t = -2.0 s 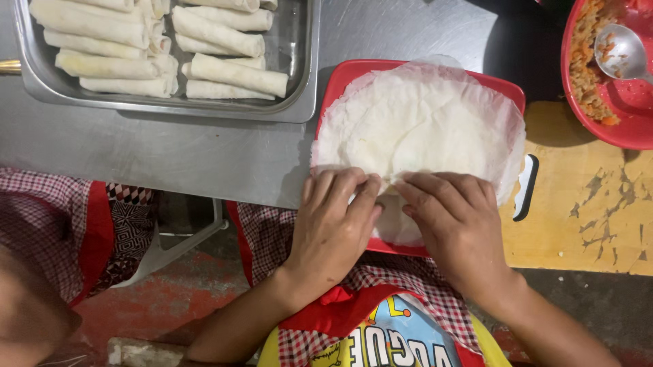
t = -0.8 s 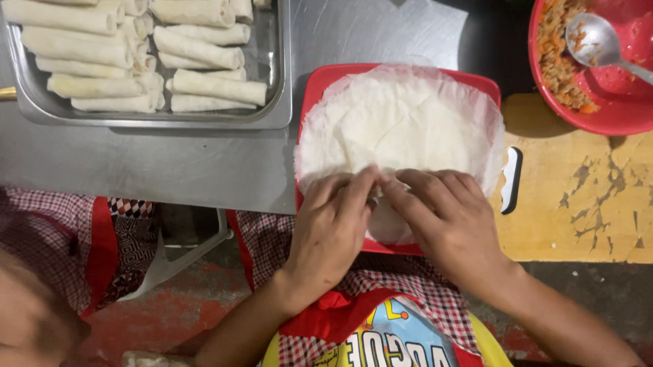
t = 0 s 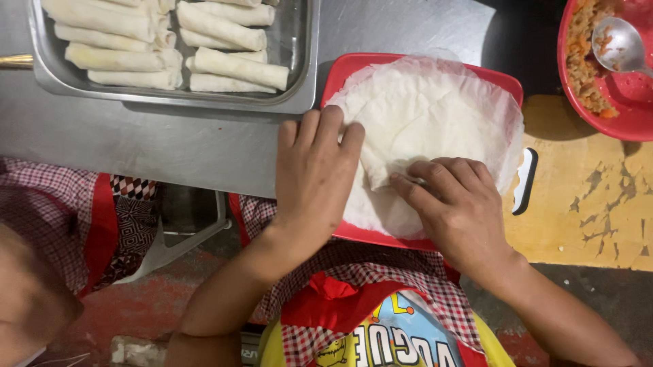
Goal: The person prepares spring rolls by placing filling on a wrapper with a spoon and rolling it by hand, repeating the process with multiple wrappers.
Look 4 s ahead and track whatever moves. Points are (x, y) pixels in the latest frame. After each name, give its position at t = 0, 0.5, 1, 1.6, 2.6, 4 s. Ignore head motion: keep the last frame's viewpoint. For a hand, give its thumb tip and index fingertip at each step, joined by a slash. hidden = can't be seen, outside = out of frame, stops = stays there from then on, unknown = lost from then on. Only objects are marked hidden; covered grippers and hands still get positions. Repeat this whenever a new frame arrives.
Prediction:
white spring roll in thin wrapper: (396, 171) (401, 167) (407, 161) (405, 161) (401, 158) (410, 175)
left hand: (353, 160)/(360, 141) (383, 202)/(391, 177) (393, 176)/(396, 162) (394, 164)/(393, 165) (386, 171)/(390, 153) (396, 194)/(401, 174)
right hand: (417, 204)/(398, 178) (421, 191)/(416, 162) (430, 179)/(418, 161) (452, 163)/(437, 150) (425, 173)/(414, 153) (429, 191)/(424, 175)

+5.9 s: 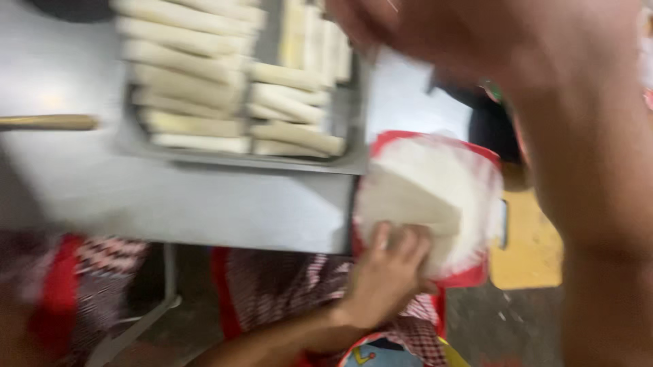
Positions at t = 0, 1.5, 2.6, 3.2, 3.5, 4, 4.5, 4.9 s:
white spring roll in thin wrapper: (422, 226) (437, 245) (411, 226) (416, 236) stops
left hand: (433, 289)/(422, 235) (440, 279)/(432, 239) (416, 276)/(409, 243) (403, 282)/(402, 246) (401, 280)/(403, 246) (402, 285)/(401, 247) (405, 294)/(402, 246) (404, 295)/(401, 245)
right hand: (491, 91)/(477, 93) (460, 123)/(416, 103) unknown

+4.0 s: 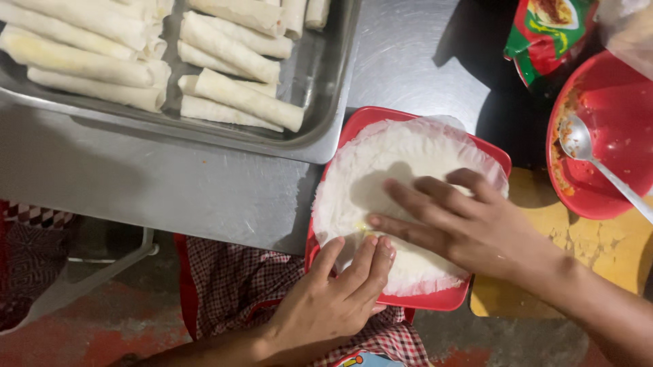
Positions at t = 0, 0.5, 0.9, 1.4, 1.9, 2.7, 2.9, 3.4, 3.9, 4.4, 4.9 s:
left hand: (377, 295)/(381, 252) (380, 304)/(382, 251) (379, 304)/(381, 251) (374, 298)/(382, 249) (377, 305)/(383, 253) (386, 261)/(390, 245) (387, 271)/(396, 250) (384, 273)/(413, 244) (386, 273)/(404, 242) (386, 264)/(399, 236) (382, 259)/(397, 230)
right hand: (435, 217)/(383, 203) (453, 219)/(396, 198) (461, 210)/(414, 195) (427, 219)/(415, 209) (423, 218)/(372, 216) (416, 259)/(428, 239) (474, 245)/(480, 232) (429, 234)/(442, 231) (424, 233)/(438, 228) (423, 246)/(428, 231) (438, 233)/(406, 216)

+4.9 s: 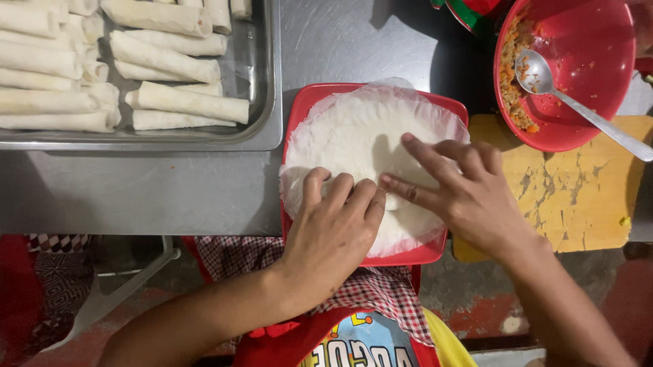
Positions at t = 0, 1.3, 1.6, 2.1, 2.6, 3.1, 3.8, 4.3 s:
white spring roll in thin wrapper: (386, 198) (372, 196) (371, 187) (372, 169) (365, 132) (383, 196) (391, 167) (397, 144)
left hand: (364, 220)/(374, 189) (352, 205)/(356, 192) (362, 217)/(364, 195) (397, 241)/(355, 154) (384, 168)/(358, 85) (373, 213)/(389, 180) (436, 199)/(417, 101) (401, 159)/(408, 130)
right hand: (424, 187)/(386, 175) (394, 207)/(388, 197) (390, 200)/(386, 182) (475, 181)/(468, 173) (507, 201)/(495, 192) (489, 223)/(485, 213) (461, 253)/(457, 242) (473, 258)/(465, 249)

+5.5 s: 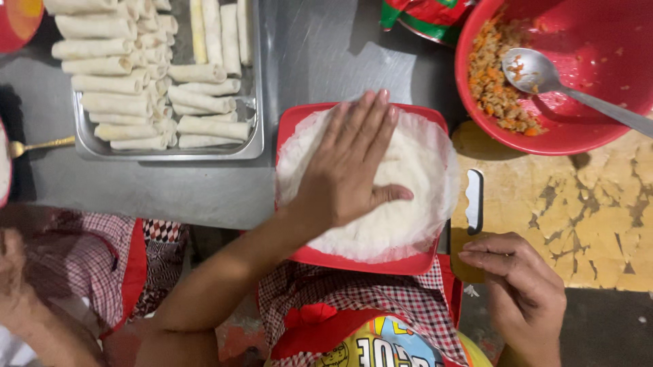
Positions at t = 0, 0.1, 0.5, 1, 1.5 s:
white spring roll in thin wrapper: (362, 142) (361, 141) (380, 132) (350, 207) (344, 185)
left hand: (407, 192)/(387, 108) (406, 166)/(386, 85) (384, 151)/(384, 127) (321, 227)/(308, 196) (283, 234)/(265, 206)
right hand: (485, 268)/(472, 255) (490, 270)/(477, 255) (485, 271)/(478, 259) (376, 290)/(360, 254) (340, 252)/(359, 181)

